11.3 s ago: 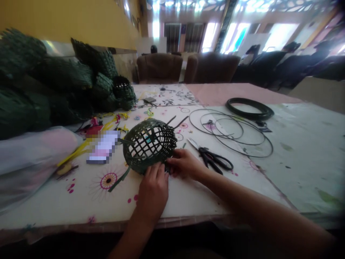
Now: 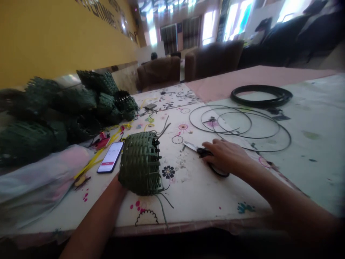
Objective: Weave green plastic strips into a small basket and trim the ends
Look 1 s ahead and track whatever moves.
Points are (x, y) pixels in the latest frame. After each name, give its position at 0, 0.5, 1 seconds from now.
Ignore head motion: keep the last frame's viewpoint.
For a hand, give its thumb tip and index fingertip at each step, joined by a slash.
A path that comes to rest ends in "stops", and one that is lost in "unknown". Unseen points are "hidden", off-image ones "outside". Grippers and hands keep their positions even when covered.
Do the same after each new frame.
right hand: (205, 157)/(205, 149) (212, 166)/(208, 155) (216, 163)/(206, 153)

